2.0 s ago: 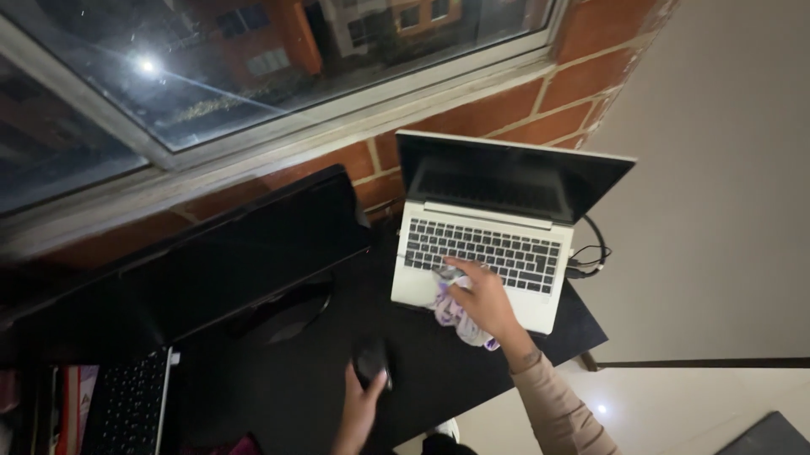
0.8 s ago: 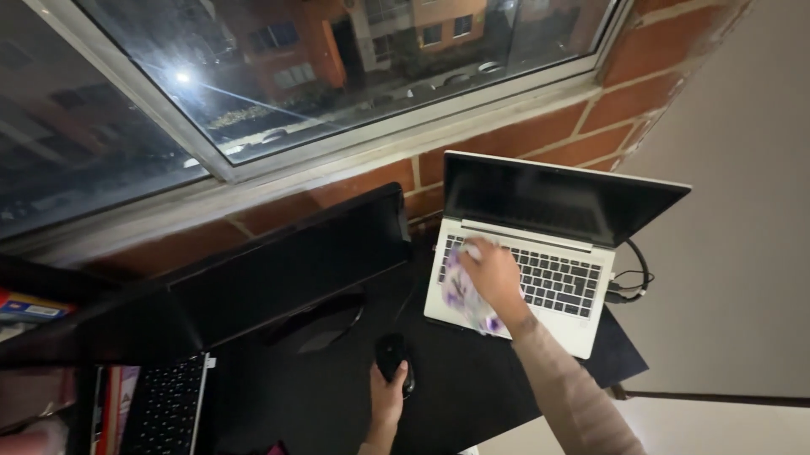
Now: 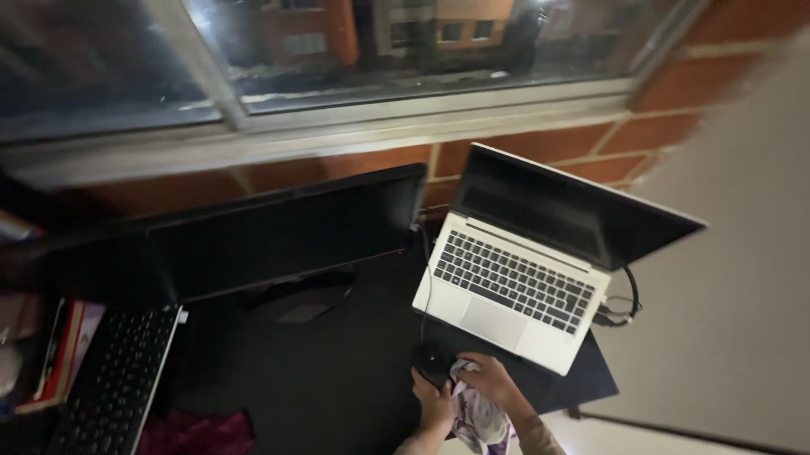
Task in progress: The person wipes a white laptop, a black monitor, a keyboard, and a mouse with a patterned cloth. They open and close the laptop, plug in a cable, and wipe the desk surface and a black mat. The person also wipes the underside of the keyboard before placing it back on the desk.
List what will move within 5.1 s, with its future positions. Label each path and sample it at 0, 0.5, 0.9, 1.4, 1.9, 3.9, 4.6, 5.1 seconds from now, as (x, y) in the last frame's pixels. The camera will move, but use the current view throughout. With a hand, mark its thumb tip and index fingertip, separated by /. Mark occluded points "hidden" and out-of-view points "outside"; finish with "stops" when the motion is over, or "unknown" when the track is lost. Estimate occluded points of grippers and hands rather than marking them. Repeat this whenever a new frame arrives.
white and purple patterned cloth: (478, 415) (471, 392) (351, 400) (231, 339) (250, 421) (241, 435) (191, 444) outside
black computer mouse: (432, 364) (436, 343) (436, 343) hidden hidden hidden hidden hidden
black keyboard with white underside: (116, 383) (116, 383) (116, 383) (116, 383) (116, 383) (116, 383) outside outside
maroon cloth: (196, 435) (196, 435) (185, 439) (181, 441) outside outside stops
left hand: (447, 374)/(408, 359) (442, 367)/(411, 352) (262, 431)/(221, 415) outside outside outside outside outside
right hand: (459, 372)/(457, 355) (470, 376)/(478, 365) (367, 397)/(350, 377) (225, 329)/(217, 306) (257, 433)/(230, 433) outside (202, 422)/(185, 411) outside

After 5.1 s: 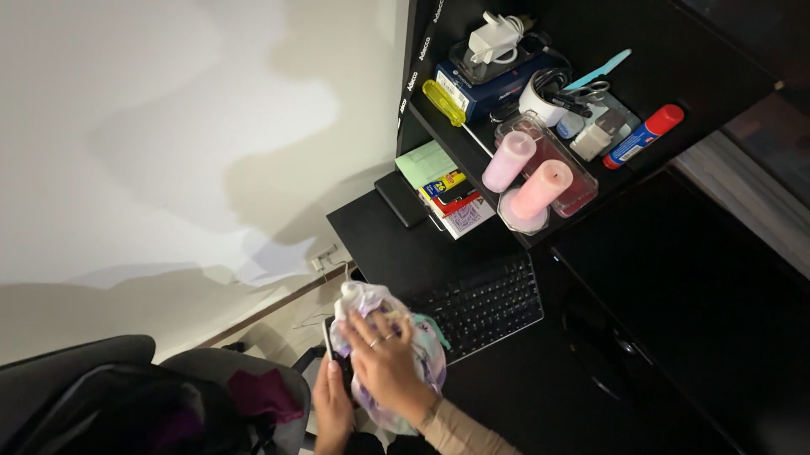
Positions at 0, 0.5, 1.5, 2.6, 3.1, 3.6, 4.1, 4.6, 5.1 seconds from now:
white and purple patterned cloth: (392, 354) (514, 340) (530, 400) (552, 419) (508, 371) (443, 332) (448, 329) (502, 363) (518, 363)
black keyboard with white underside: (449, 322) (412, 348) (438, 361) (468, 348) (461, 345) (465, 346) (461, 349) (463, 343) (459, 336)
left hand: (333, 361)/(341, 340) (302, 368)/(319, 352) (316, 358)/(328, 342) (380, 322)/(367, 307) (391, 329)/(372, 317) (385, 329)/(373, 319) (380, 331)/(367, 322) (389, 325)/(373, 313) (384, 321)/(372, 315)
right hand: (356, 346)/(343, 321) (521, 304)/(520, 294) (574, 360)/(571, 352) (583, 394)/(583, 386) (462, 351)/(460, 335) (390, 320)/(388, 298) (393, 317)/(390, 298) (466, 346)/(460, 318) (502, 338)/(504, 311)

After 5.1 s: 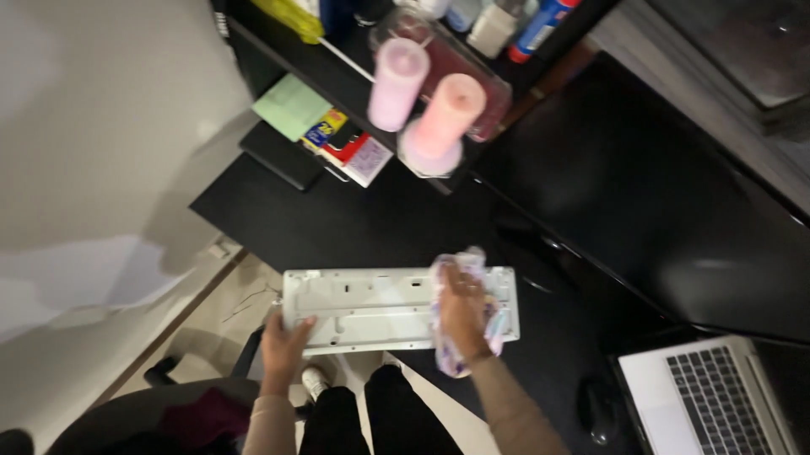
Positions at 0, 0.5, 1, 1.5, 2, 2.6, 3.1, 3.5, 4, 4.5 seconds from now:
white and purple patterned cloth: (466, 313) (499, 350) (499, 370) (368, 355) (342, 344) (326, 329) (462, 365) (477, 375) (472, 390) (480, 388)
black keyboard with white underside: (399, 308) (394, 317) (404, 315) (407, 321) (405, 322) (412, 325) (401, 319) (393, 321) (358, 355) (336, 374)
left hand: (311, 319)/(296, 313) (308, 319)/(288, 315) (291, 323)/(294, 322) (281, 323)/(289, 320) (279, 325)/(298, 321) (302, 329)/(301, 319) (293, 326)/(290, 317) (284, 330)/(283, 319) (199, 362)/(229, 329) (267, 370)/(282, 349)
right hand: (444, 290)/(439, 263) (478, 334)/(472, 309) (495, 349)/(490, 328) (321, 367)/(308, 350) (308, 365)/(289, 330) (290, 325)/(271, 305) (455, 348)/(454, 318) (499, 330)/(512, 317) (491, 377)/(498, 355) (474, 432)/(478, 434)

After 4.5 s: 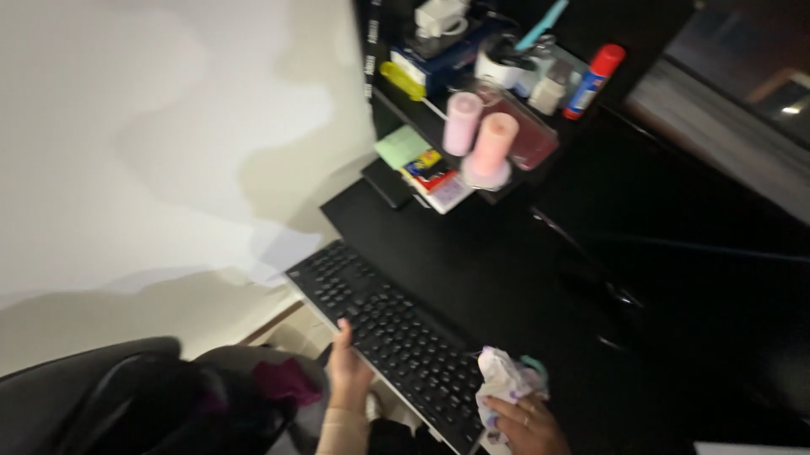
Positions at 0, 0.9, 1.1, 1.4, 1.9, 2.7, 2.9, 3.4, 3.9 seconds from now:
white and purple patterned cloth: (509, 385) (455, 299) (425, 299) (414, 280) (339, 203) (367, 239) (345, 209) (362, 249) (351, 216)
black keyboard with white underside: (390, 344) (318, 341) (307, 332) (304, 308) (303, 286) (308, 278) (306, 279) (293, 284) (302, 292)
left hand: (343, 320)/(356, 311) (305, 325)/(307, 328) (303, 317)/(304, 325) (304, 305)/(305, 313) (303, 294)/(303, 298) (307, 281)/(307, 290) (306, 281)/(305, 287) (293, 286)/(294, 296) (303, 299)/(298, 306)
right hand: (495, 421)/(501, 430) (430, 315)/(435, 290) (401, 326)/(400, 295) (397, 306)/(392, 277) (334, 227)/(320, 207) (352, 265)/(355, 220) (324, 231)/(331, 188) (355, 273)/(340, 244) (332, 234)/(338, 194)

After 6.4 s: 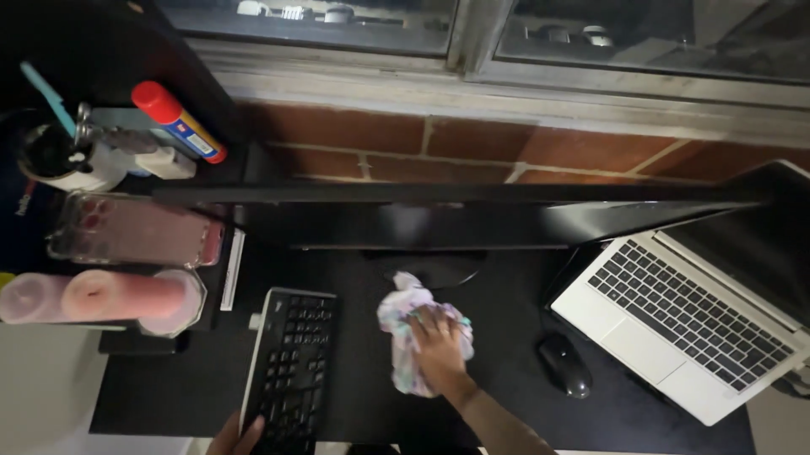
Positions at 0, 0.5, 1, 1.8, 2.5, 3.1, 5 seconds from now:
white and purple patterned cloth: (421, 332) (466, 351) (465, 357) (462, 356) (462, 356) (462, 346) (424, 352)
black keyboard with white underside: (289, 379) (292, 359) (282, 343) (276, 339) (298, 293) stops
black monitor: (456, 215) (456, 215) (456, 215) (456, 215) (456, 215) (424, 214) (449, 164)
left hand: (267, 425)/(264, 401) (271, 363)/(277, 369) (259, 324)/(258, 331) (333, 330)/(319, 306) (379, 355)/(374, 333) (416, 259)/(400, 248) (402, 224)/(414, 216)
right hand: (411, 340)/(409, 315) (458, 358)/(457, 330) (454, 364)/(459, 337) (451, 359)/(457, 338) (450, 359)/(456, 338) (444, 361)/(441, 340) (403, 359)/(396, 363)

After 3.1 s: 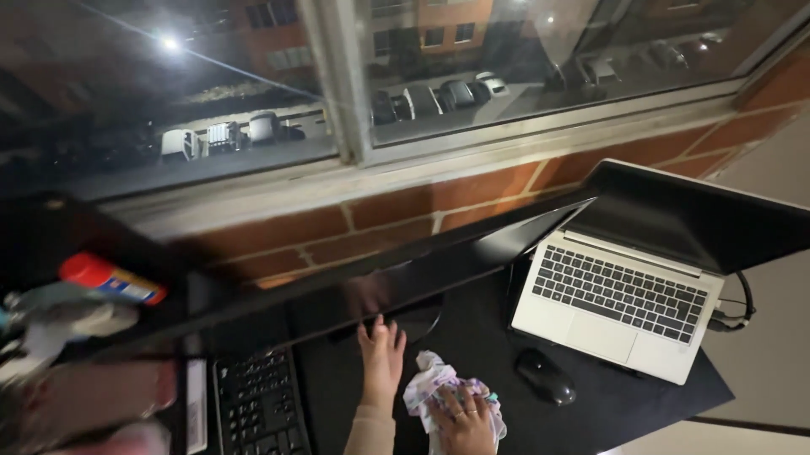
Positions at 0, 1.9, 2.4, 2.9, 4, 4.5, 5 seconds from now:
white and purple patterned cloth: (449, 398) (417, 419) (480, 349) (467, 357) (361, 356) (436, 448) outside
black keyboard with white underside: (259, 407) (259, 407) (259, 407) (259, 407) outside outside outside
black monitor: (361, 288) (366, 240) (372, 271) (369, 286) stops
left hand: (378, 329)/(362, 323) (351, 301)/(363, 289) (357, 312)/(369, 302) (364, 366)/(343, 354) outside outside outside
right hand: (437, 422)/(427, 400) (398, 436)/(392, 442) (464, 352)/(458, 326) (454, 365)/(446, 339) (336, 356)/(323, 336) (409, 442)/(419, 419) outside/(321, 451)

